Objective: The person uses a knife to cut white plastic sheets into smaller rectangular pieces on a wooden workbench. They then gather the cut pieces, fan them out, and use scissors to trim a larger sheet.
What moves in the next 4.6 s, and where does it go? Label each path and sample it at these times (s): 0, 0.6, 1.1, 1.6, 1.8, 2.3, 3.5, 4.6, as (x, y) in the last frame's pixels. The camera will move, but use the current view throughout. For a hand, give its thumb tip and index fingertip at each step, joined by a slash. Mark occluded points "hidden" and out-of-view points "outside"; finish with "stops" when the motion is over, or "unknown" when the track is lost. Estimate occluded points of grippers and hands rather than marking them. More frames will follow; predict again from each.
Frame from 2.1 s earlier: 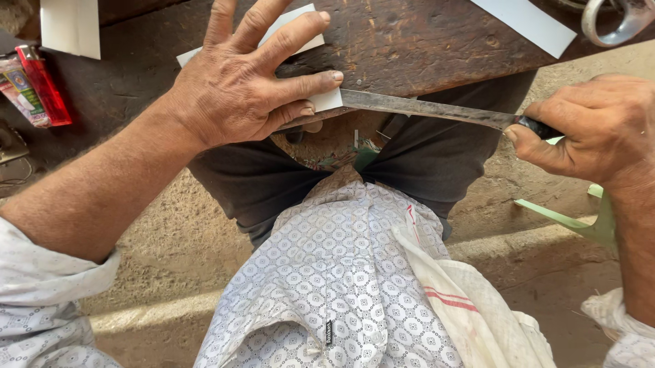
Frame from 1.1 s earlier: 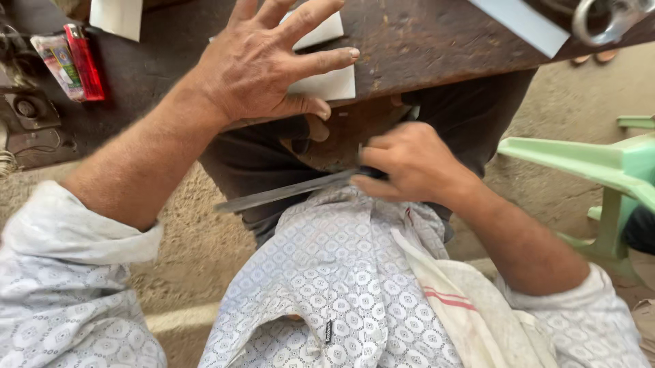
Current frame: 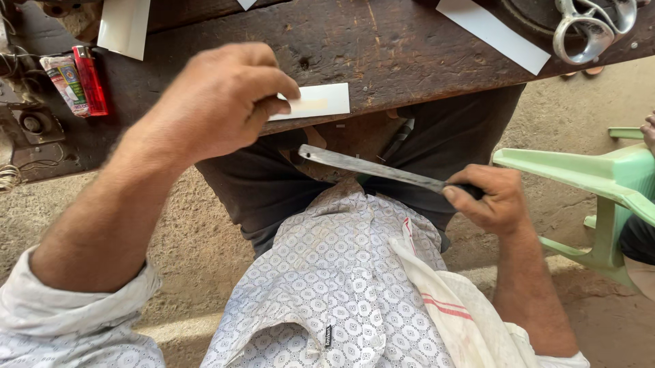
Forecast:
long knife with dark handle: (404, 176) (438, 150) (442, 144) (424, 134) (381, 135) hidden (331, 186) (423, 126)
bunch of white plastic strips: hidden hidden hidden hidden hidden hidden outside (300, 6)
white plastic strip: (305, 102) (309, 103) (318, 105) (316, 108) (318, 108) (318, 106) outside outside
left hand: (280, 98)/(288, 90) (318, 132)/(313, 80) (315, 117)/(329, 100) (310, 118)/(325, 103) (309, 119)/(326, 99) (314, 119)/(327, 95) (328, 27)/outside (143, 104)/(137, 96)
right hand: (447, 187)/(448, 186) (477, 172)/(490, 172) (477, 163)/(502, 159) (456, 151)/(477, 140) (406, 155)/(431, 146) (254, 198)/(286, 186) (384, 192)/(388, 185) (457, 147)/(460, 145)

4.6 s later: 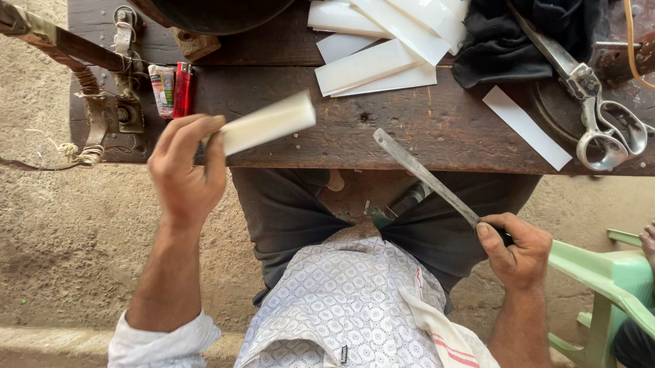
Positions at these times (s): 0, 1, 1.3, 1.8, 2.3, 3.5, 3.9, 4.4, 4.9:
long knife with dark handle: (450, 196) (455, 193) (460, 201) (443, 196) (242, 279) (451, 215) (470, 215) (460, 212) (458, 206)
white plastic strip: (264, 124) (344, 141) (359, 151) (356, 159) (356, 157) (337, 122) (339, 137) (351, 154) (351, 164)
left hand: (220, 126)/(218, 119) (351, 161)/(344, 135) (362, 168)/(383, 144) (355, 164)/(369, 152) (356, 167)/(378, 147) (356, 146)/(357, 106) (359, 161)/(356, 116) (359, 173)/(364, 143) (352, 171)/(371, 159)
right hand: (481, 223)/(482, 222) (487, 223)/(494, 225) (490, 226)/(511, 223) (465, 218)/(486, 216) (282, 267)/(304, 254) (487, 244)/(490, 243) (505, 242)/(514, 248) (493, 236)/(510, 238) (486, 229)/(507, 223)

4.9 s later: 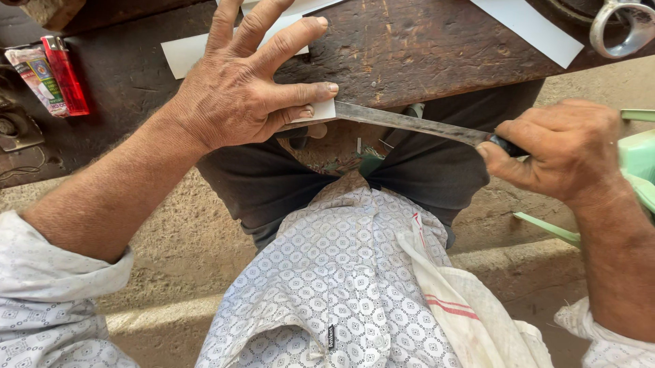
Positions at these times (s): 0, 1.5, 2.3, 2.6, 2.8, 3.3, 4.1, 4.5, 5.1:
long knife with dark handle: (445, 130) (337, 188) (416, 170) (466, 125) (458, 111) (447, 115) (381, 130) (384, 111) (398, 107)
white plastic strip: (307, 111) (263, 76) (312, 96) (286, 72) (292, 72) (305, 90) (287, 118) (288, 118) (276, 102)
left hand: (309, 121)/(327, 99) (262, 57)/outside (310, 101)/(310, 82) (290, 92)/(279, 49) (307, 97)/(288, 42) (312, 102)/(324, 72) (307, 101)/(322, 71) (311, 148)/(331, 39) (291, 106)/(306, 85)
right hand: (479, 150)/(503, 137) (383, 195)/(393, 185) (473, 183)/(476, 180) (515, 149)/(519, 145) (508, 137)/(520, 136) (492, 135)/(513, 129) (414, 142)/(438, 136) (422, 122)/(446, 116) (437, 124)/(462, 113)

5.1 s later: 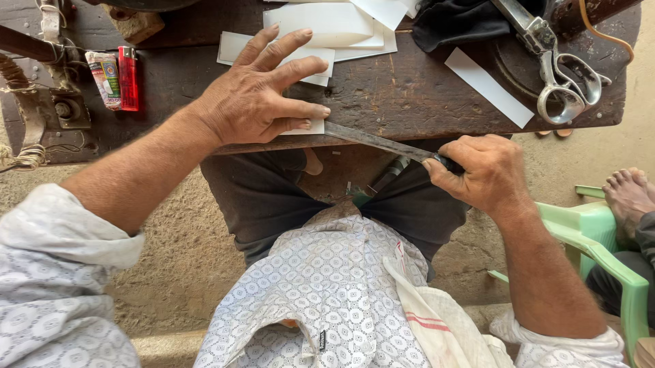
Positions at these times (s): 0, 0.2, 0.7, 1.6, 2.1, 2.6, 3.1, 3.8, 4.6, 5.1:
long knife with dark handle: (394, 147) (399, 145) (397, 145) (270, 257) (393, 150) (398, 74) (396, 59) (421, 1) outside outside
bunch of white plastic strips: (338, 25) (338, 25) (338, 25) (338, 25) (338, 25) outside (349, 3) (344, 26) (304, 37) (264, 21)
white plastic strip: (299, 126) (301, 126) (301, 125) (295, 133) (302, 80) (307, 78) (307, 78) (307, 78) hidden hidden
left hand: (306, 134)/(322, 119) (306, 133)/(320, 119) (308, 135)/(321, 120) (308, 149)/(321, 112) (301, 109)/(321, 39) (406, 49)/outside (337, 71)/outside (359, 86)/outside (296, 159)/(295, 41) (296, 99)/outside
right hand: (425, 163)/(445, 158) (433, 163)/(452, 156) (430, 166)/(449, 158) (318, 233)/(336, 214) (440, 171)/(440, 170) (441, 119)/(437, 122) (443, 110)/(441, 112) (425, 84)/(452, 70) (320, 139)/(345, 50) (303, 102)/outside

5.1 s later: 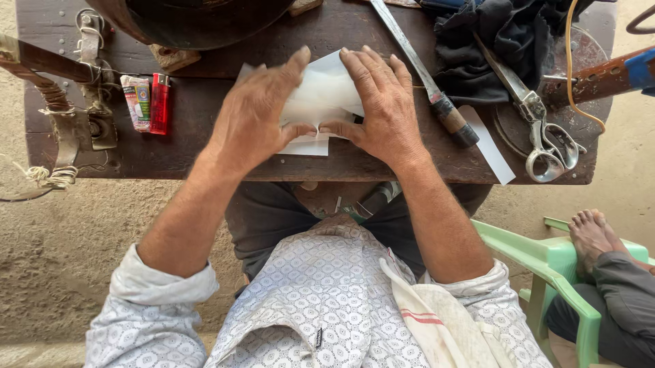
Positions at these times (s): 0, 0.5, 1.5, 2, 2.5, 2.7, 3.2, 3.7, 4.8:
bunch of white plastic strips: (317, 100) (307, 129) (311, 165) (313, 159) (338, 73) (375, 69) (408, 82) (345, 54) (324, 62)
left hand: (315, 138)/(303, 52) (305, 205)/(283, 95) (308, 202)/(312, 139) (302, 162)/(312, 128) (333, 193)/(295, 140) (338, 190)/(326, 146) (315, 144)/(326, 140) (336, 76)/(325, 44) (358, 91)/(349, 73)
right hand: (320, 140)/(342, 54) (314, 170)/(319, 84) (312, 191)/(310, 149) (326, 165)/(317, 136) (359, 90)/(357, 81) (373, 82)/(375, 66) (410, 103)/(414, 82) (372, 91)/(372, 76) (334, 127)/(347, 69)

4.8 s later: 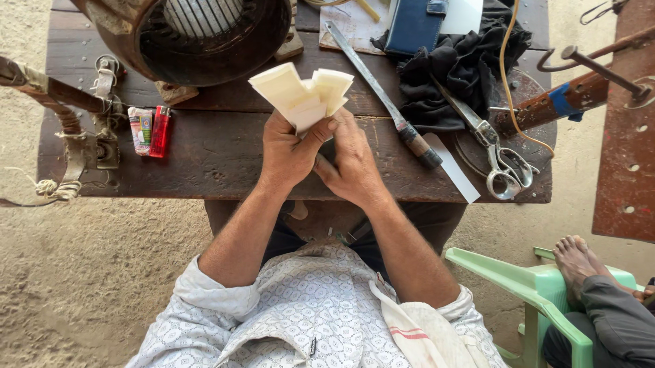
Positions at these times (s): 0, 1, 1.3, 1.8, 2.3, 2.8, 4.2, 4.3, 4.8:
bunch of white plastic strips: (304, 99) (323, 122) (319, 110) (314, 122) (313, 131) (305, 130) (313, 129) (309, 130) (304, 133)
left hand: (332, 121)/(324, 107) (343, 127)/(338, 107) (334, 120)/(328, 117) (326, 121)/(325, 116) (320, 161)/(315, 118) (311, 158)/(311, 136) (321, 155)/(320, 150) (316, 153)/(317, 149) (320, 162)/(313, 149)
right hand: (313, 153)/(322, 104) (288, 136)/(326, 75) (292, 134)/(332, 68) (290, 135)/(301, 97) (301, 133)/(301, 106) (288, 150)/(282, 120) (333, 138)/(331, 132) (334, 138)/(332, 133) (335, 148)/(341, 132)

